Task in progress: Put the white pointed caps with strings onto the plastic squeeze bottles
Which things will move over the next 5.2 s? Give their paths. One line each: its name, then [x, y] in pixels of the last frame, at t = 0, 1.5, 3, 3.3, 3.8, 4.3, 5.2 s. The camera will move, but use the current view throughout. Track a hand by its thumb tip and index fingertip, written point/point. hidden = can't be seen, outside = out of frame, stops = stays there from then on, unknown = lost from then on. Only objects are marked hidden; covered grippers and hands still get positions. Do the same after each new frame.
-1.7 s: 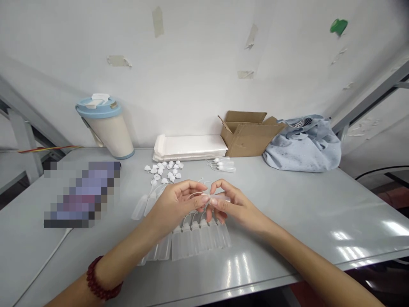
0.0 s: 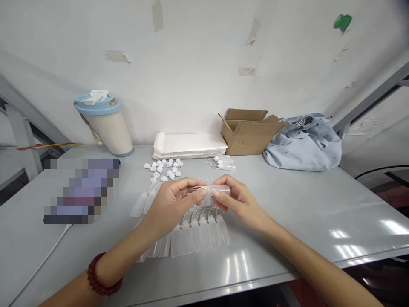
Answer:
translucent plastic squeeze bottle: [219, 190] [218, 193] [217, 192] [215, 194] [215, 191] [215, 192] [227, 174]
white pointed cap: [206, 190] [207, 193] [206, 195] [205, 197] [206, 194] [207, 195] [217, 173]
left hand: [208, 189]/[208, 187] [210, 192]/[207, 211] [208, 195]/[202, 211] [205, 199]/[206, 208] [208, 194]/[203, 211] [208, 198]/[200, 213] [153, 179]/[157, 178]
right hand: [213, 191]/[214, 193] [215, 187]/[214, 196] [215, 188]/[213, 194] [217, 184]/[216, 196] [215, 184]/[213, 195] [216, 183]/[219, 196] [225, 176]/[224, 172]

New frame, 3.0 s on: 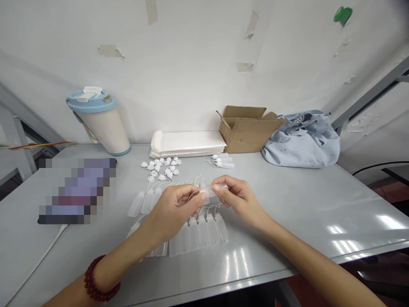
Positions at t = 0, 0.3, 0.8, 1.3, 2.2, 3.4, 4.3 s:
translucent plastic squeeze bottle: [215, 190] [213, 192] [213, 190] [213, 191] [225, 172] stops
white pointed cap: [204, 194] [203, 196] [204, 192] [205, 193] [216, 171] [220, 169] [220, 169]
translucent plastic squeeze bottle: [222, 229] [222, 229] [222, 229] [222, 229] [222, 229] [222, 229] [226, 220]
white pointed cap: [151, 178] [151, 178] [151, 178] [151, 178] [151, 179] [151, 160] [176, 173]
left hand: [206, 193]/[201, 210] [203, 198]/[205, 207] [206, 193]/[201, 210] [206, 197]/[198, 212] [150, 178]/[154, 177] [152, 161]/[154, 158] [179, 175]/[179, 176]
right hand: [213, 186]/[211, 192] [215, 183]/[214, 194] [213, 182]/[212, 193] [214, 181]/[217, 195] [224, 174]/[223, 170] [219, 192]/[229, 198] [224, 219]/[240, 221]

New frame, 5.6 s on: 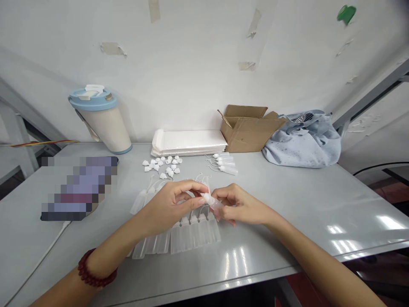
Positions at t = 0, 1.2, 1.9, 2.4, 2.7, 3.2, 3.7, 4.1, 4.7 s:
translucent plastic squeeze bottle: [216, 206] [211, 195] stops
left hand: [206, 197]/[211, 196] [202, 190]/[206, 192] [203, 193]/[206, 198] [204, 196]/[209, 195] [205, 195]/[205, 205] [202, 192]/[204, 201] [202, 188]/[199, 207] [202, 193]/[202, 206] [204, 191]/[199, 209]
right hand: [218, 214]/[215, 216] [211, 191]/[209, 201] [211, 190]/[210, 201] [212, 188]/[218, 205] [211, 192]/[210, 203] [212, 189]/[216, 203] [212, 190]/[208, 192] [214, 187]/[215, 199] [214, 186]/[226, 201]

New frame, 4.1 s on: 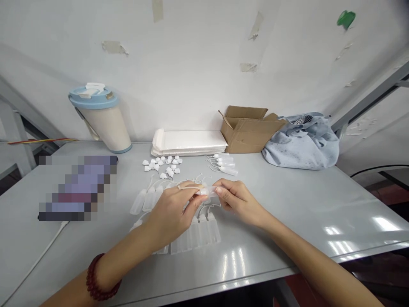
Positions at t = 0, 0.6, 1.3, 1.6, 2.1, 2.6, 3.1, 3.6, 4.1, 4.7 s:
translucent plastic squeeze bottle: [212, 192] [214, 194] [213, 194] [214, 193] [214, 194] [216, 191] [226, 179] [229, 174] stops
white pointed cap: [203, 191] [203, 193] [202, 194] [203, 193] [203, 194] [203, 191] [215, 177] [220, 173] [223, 172] [224, 173]
left hand: [203, 194]/[203, 206] [205, 191]/[199, 209] [205, 197]/[208, 203] [206, 197]/[208, 192] [208, 196]/[209, 198] [204, 196]/[205, 190] [164, 172]/[167, 171] [163, 177]/[169, 178] [162, 176]/[168, 179] [160, 176]/[166, 177]
right hand: [215, 188]/[216, 200] [215, 186]/[226, 202] [214, 186]/[233, 198] [213, 186]/[225, 202] [212, 190]/[206, 196] [214, 193]/[209, 191] [223, 179]/[222, 177] [227, 175]/[228, 173] [233, 177]/[232, 174] [234, 177]/[234, 172]

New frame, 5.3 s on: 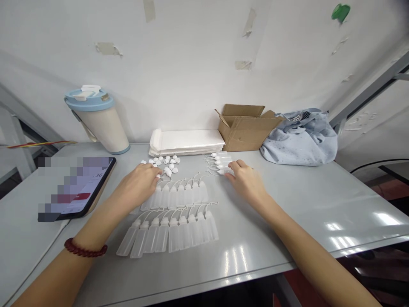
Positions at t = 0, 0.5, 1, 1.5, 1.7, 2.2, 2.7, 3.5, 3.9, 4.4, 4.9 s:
translucent plastic squeeze bottle: [203, 192] [203, 192] [205, 191] [206, 189] [206, 185] [203, 189] [201, 191] [205, 199] stops
white pointed cap: [159, 177] [157, 177] [158, 172] [174, 175] [181, 177] [194, 180] [195, 182] stops
left hand: [156, 176]/[162, 176] [155, 176]/[159, 179] [158, 173]/[160, 174] [177, 176]/[174, 177] [185, 178]/[183, 178] [194, 179]/[196, 179] [197, 183]/[198, 183] [196, 185]/[199, 179] [201, 188]/[201, 185] [197, 186]/[201, 178] [197, 185]/[197, 180]
right hand: [229, 174]/[230, 170] [210, 192]/[203, 189] [209, 194]/[204, 195] [206, 193]/[203, 195] [206, 192]/[202, 189] [205, 202]/[202, 204] [206, 201]/[205, 204] [206, 195]/[212, 194] [204, 198]/[211, 196] [206, 197]/[212, 195] [205, 196]/[213, 193]

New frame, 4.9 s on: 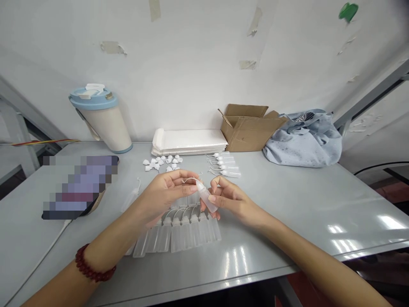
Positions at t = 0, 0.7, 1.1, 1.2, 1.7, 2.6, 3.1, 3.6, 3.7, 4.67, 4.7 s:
translucent plastic squeeze bottle: [208, 199] [210, 205] [206, 193] [205, 191] [210, 194] stops
white pointed cap: [199, 184] [200, 191] [194, 182] [193, 181] [197, 185] [196, 187] [195, 192] [200, 190] stops
left hand: [200, 185]/[200, 180] [203, 191]/[204, 188] [203, 184]/[201, 190] [202, 182]/[199, 189] [204, 187]/[201, 192] [200, 190]/[192, 207] [204, 193]/[201, 199] [205, 189]/[199, 210] [204, 189]/[197, 212] [205, 195]/[196, 209] [205, 194]/[195, 210]
right hand: [209, 196]/[217, 194] [213, 199]/[217, 193] [207, 203]/[210, 190] [206, 202]/[208, 190] [215, 191]/[209, 198] [213, 194]/[208, 188] [216, 183]/[213, 195] [217, 184]/[211, 190] [216, 185]/[210, 191] [214, 179]/[226, 197] [214, 180]/[226, 197]

